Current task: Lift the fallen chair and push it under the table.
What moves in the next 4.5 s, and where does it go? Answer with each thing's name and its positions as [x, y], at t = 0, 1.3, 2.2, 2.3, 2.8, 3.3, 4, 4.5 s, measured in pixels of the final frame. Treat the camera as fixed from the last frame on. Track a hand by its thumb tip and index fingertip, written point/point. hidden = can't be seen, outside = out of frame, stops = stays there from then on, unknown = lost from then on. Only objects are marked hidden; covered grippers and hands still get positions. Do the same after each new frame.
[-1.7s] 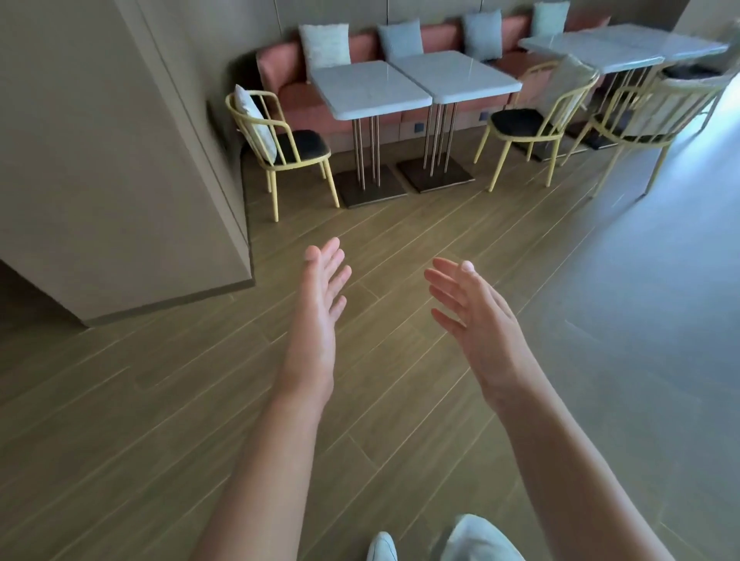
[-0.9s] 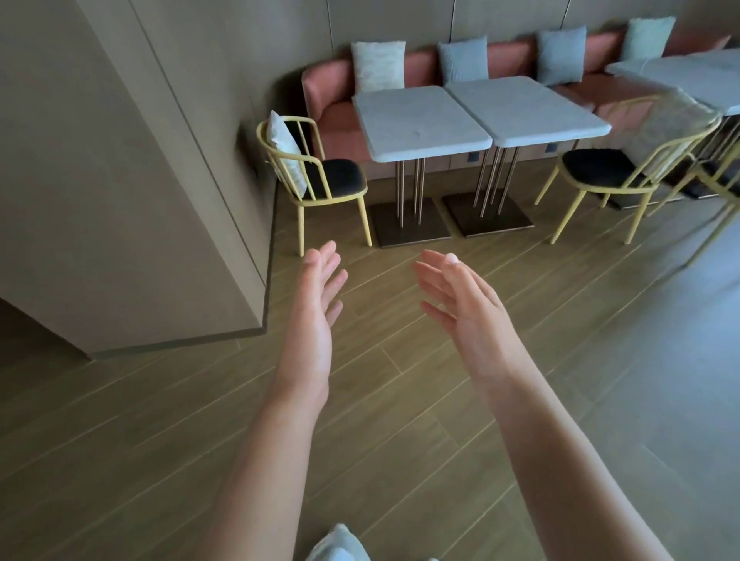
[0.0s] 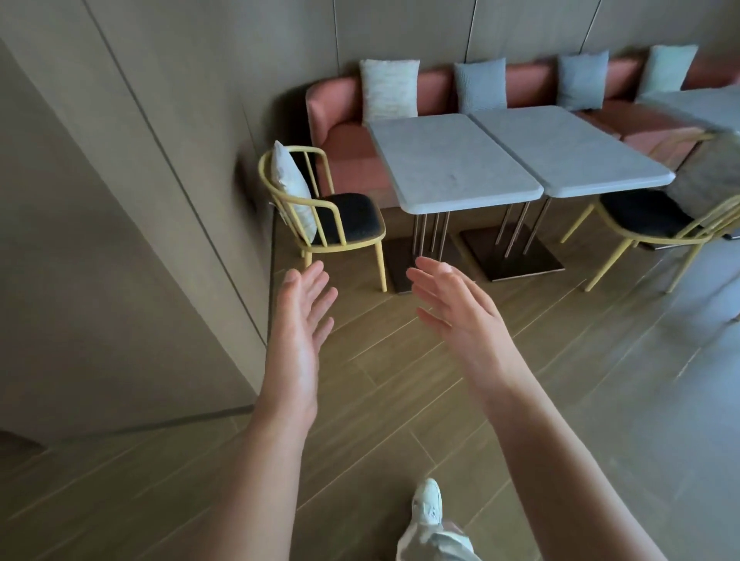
yellow chair with black seat and striped cushion: [327, 217] [327, 217] [327, 217] [327, 217] [327, 217] [321, 218] [322, 224] [324, 233]
left hand: [295, 271]/[325, 255] [266, 130]/[277, 135] [239, 120]/[246, 127] [241, 123]/[244, 130] [254, 147]/[256, 148] [274, 177]/[270, 176] [283, 194]/[283, 199] [289, 203]/[287, 209]
right hand: [440, 268]/[417, 257] [332, 119]/[324, 122] [286, 135]/[282, 136] [286, 145]/[283, 150] [295, 183]/[292, 184] [310, 190]/[306, 192] [310, 199]/[309, 202] [318, 205]/[317, 207]

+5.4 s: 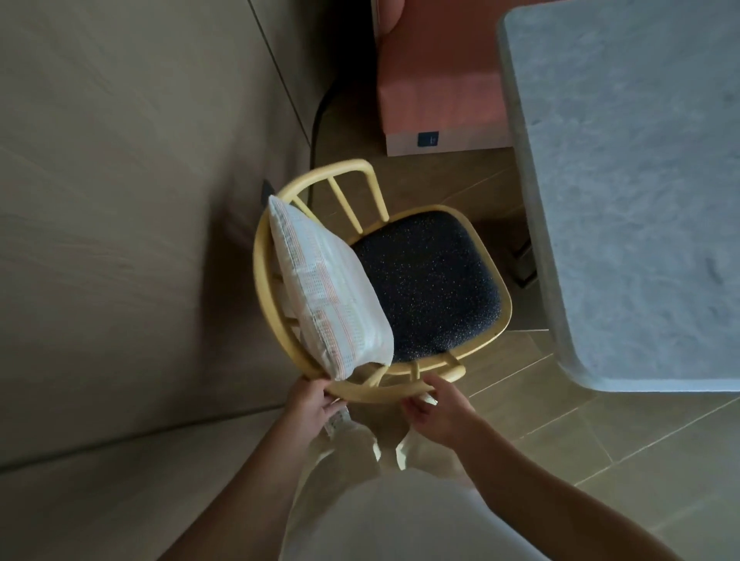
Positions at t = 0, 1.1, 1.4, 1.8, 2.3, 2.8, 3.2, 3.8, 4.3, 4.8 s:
yellow chair with black seat and striped cushion: [376, 287] [388, 346] [404, 349] [439, 384] [450, 457] [473, 482] [536, 499] [557, 525] [578, 554] outside
left hand: [333, 380]/[339, 374] [360, 469]/[362, 458] [391, 485]/[392, 475] [469, 529]/[472, 520] outside outside outside outside outside outside
right hand: [413, 377]/[411, 386] [452, 458]/[449, 464] [479, 459]/[477, 465] [557, 490]/[556, 497] outside outside outside outside outside outside

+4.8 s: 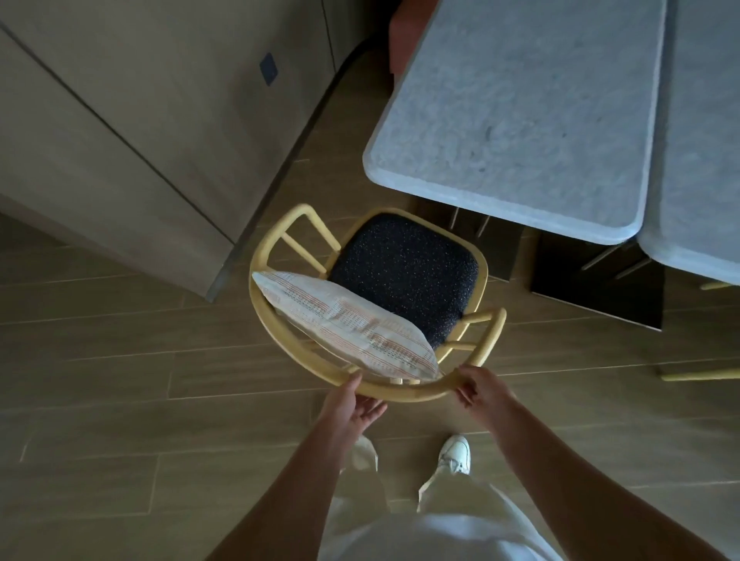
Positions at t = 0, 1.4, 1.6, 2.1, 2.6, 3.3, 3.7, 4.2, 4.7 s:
yellow chair with black seat and striped cushion: [379, 301] [408, 330] [414, 344] [416, 364] [410, 274] stops
left hand: [366, 375]/[373, 386] [330, 376]/[337, 373] [338, 394]/[344, 399] [340, 412]/[343, 412] [376, 450]/[380, 437] outside outside unknown
right hand: [450, 372]/[456, 372] [435, 423]/[436, 416] [453, 445]/[455, 437] [461, 476]/[459, 465] [546, 506]/[518, 489] outside outside unknown

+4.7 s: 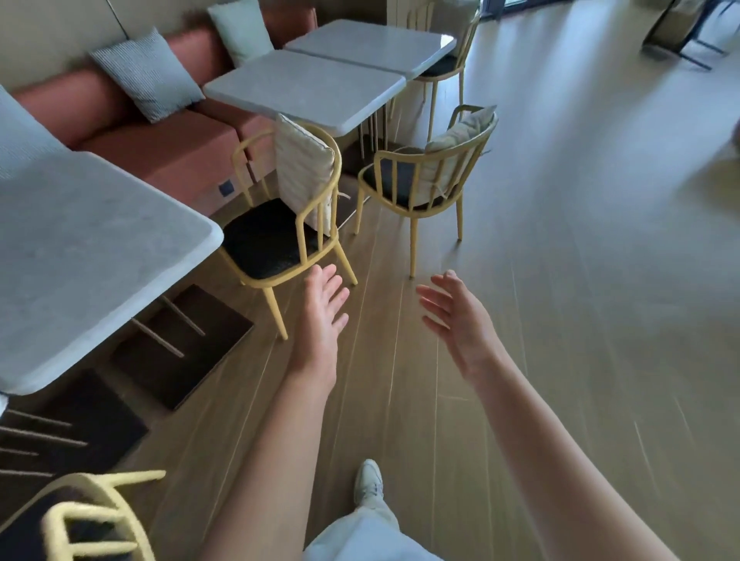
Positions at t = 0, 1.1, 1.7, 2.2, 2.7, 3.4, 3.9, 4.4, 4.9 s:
yellow chair with black seat and striped cushion: [283, 220] [283, 220] [283, 220] [283, 220] [283, 220] [283, 220] [287, 212] [296, 231] [303, 250]
left hand: [315, 264]/[339, 261] [364, 100]/[375, 113] [324, 88]/[335, 101] [306, 101]/[313, 111] [309, 135]/[317, 145] [318, 171]/[325, 180] [312, 182]/[324, 185] [307, 210]/[320, 214] [304, 242]/[312, 244]
right hand: [444, 274]/[426, 276] [428, 103]/[414, 113] [375, 82]/[368, 85] [353, 90]/[349, 99] [335, 118]/[338, 120] [336, 142]/[339, 149] [337, 148]/[334, 145] [349, 180]/[346, 179] [351, 207]/[348, 209]

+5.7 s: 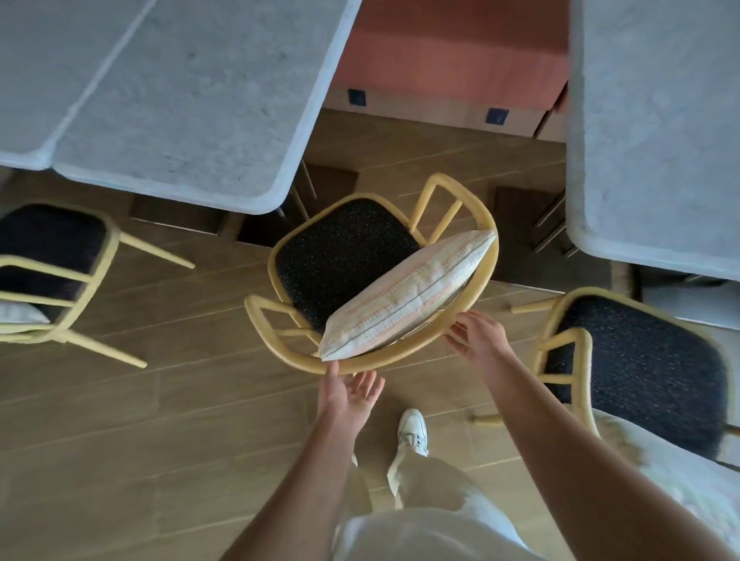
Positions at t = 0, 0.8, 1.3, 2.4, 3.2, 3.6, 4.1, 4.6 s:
yellow chair with black seat and striped cushion: [370, 278] [322, 309] [253, 326] [211, 323] [122, 325] [104, 329] [97, 334] [97, 334]
left hand: [338, 356]/[361, 357] [228, 388]/[251, 397] [105, 392]/[125, 399] [82, 376]/[91, 380] outside outside outside outside/[9, 272]
right hand: [454, 319]/[449, 312] [377, 359]/[379, 360] [260, 411]/[264, 409] [213, 401]/[228, 396] [119, 403]/[133, 395] [121, 404]/[129, 400] [72, 337]/[107, 327] [145, 353]/[196, 326]

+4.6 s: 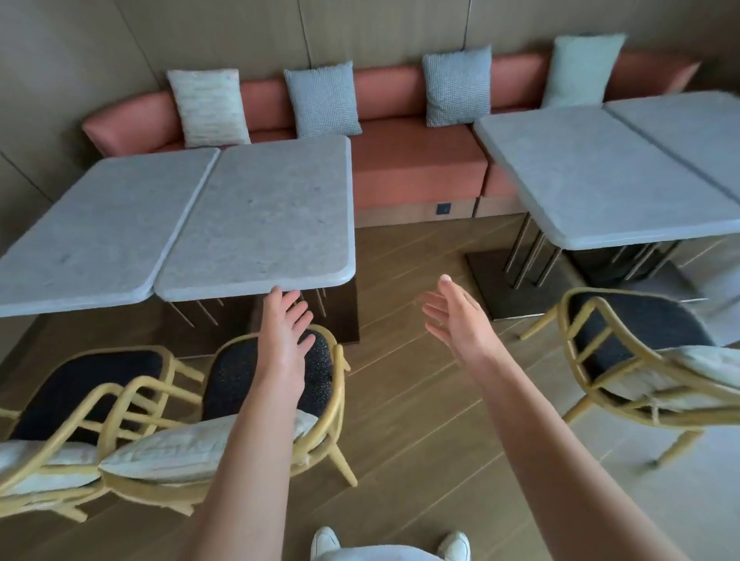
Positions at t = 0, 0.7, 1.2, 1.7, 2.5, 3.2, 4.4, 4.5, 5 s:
left hand: [280, 287]/[302, 288] [636, 217]/[649, 233] outside outside outside outside outside outside outside
right hand: [438, 277]/[432, 281] outside outside outside outside outside outside outside outside

